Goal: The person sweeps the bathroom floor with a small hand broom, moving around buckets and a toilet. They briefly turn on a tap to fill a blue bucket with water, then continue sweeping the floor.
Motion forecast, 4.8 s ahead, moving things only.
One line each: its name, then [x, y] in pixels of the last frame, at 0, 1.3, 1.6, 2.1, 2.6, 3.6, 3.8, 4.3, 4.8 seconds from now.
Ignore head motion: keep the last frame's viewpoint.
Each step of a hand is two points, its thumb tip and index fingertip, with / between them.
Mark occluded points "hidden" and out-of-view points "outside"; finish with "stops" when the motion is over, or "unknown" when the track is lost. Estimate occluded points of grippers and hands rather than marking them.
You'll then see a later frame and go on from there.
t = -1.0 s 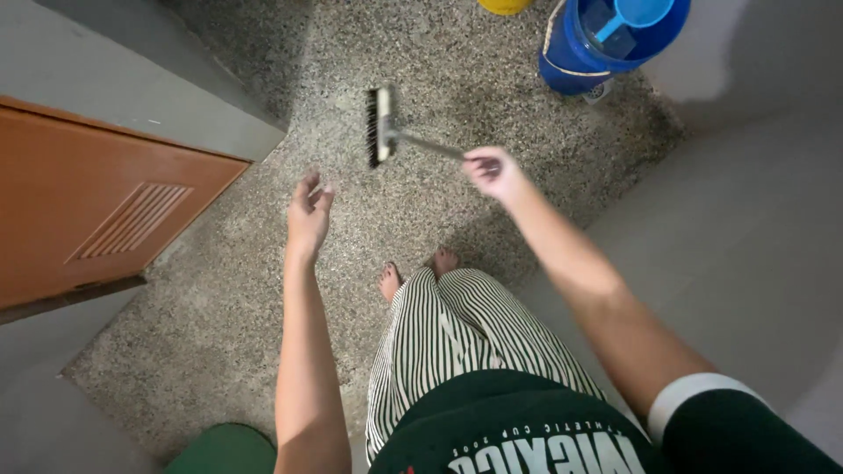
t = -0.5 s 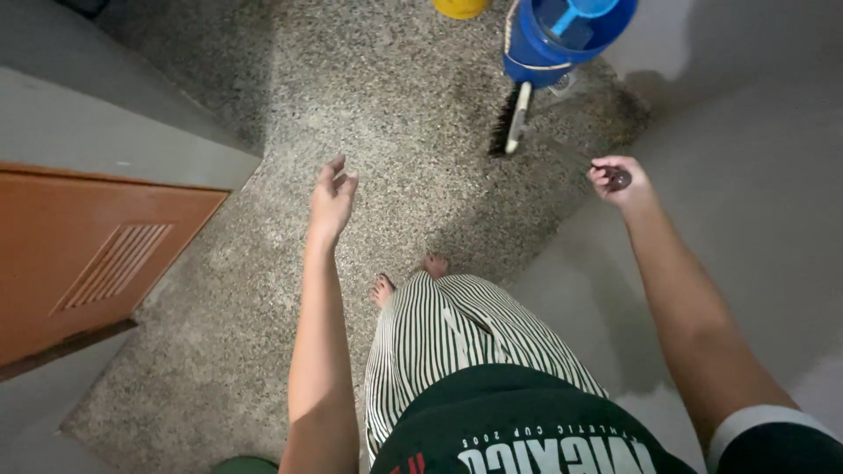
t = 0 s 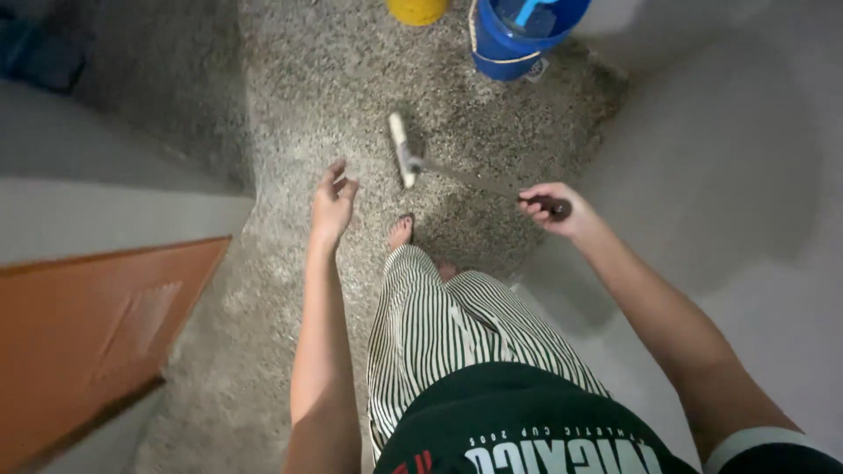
long-handled scrub broom with black bristles: [472, 180] [574, 222] [596, 233] [617, 236] [621, 236] [633, 228] [632, 229] [643, 238] [619, 218]
left hand: [354, 180]/[341, 161] [513, 120]/[519, 103] [534, 128]/[537, 110] [559, 140]/[566, 124] [572, 142]/[578, 128] [574, 139]/[579, 126] [577, 140]/[580, 126] [566, 121]/[571, 105] [504, 26]/[507, 7]
right hand: [531, 191]/[532, 197] [608, 264]/[600, 259] [671, 280]/[653, 274] [653, 269]/[665, 268] [667, 261]/[658, 266] [676, 242]/[668, 253] [667, 246]/[664, 256] [603, 213]/[601, 212] [544, 86]/[547, 87]

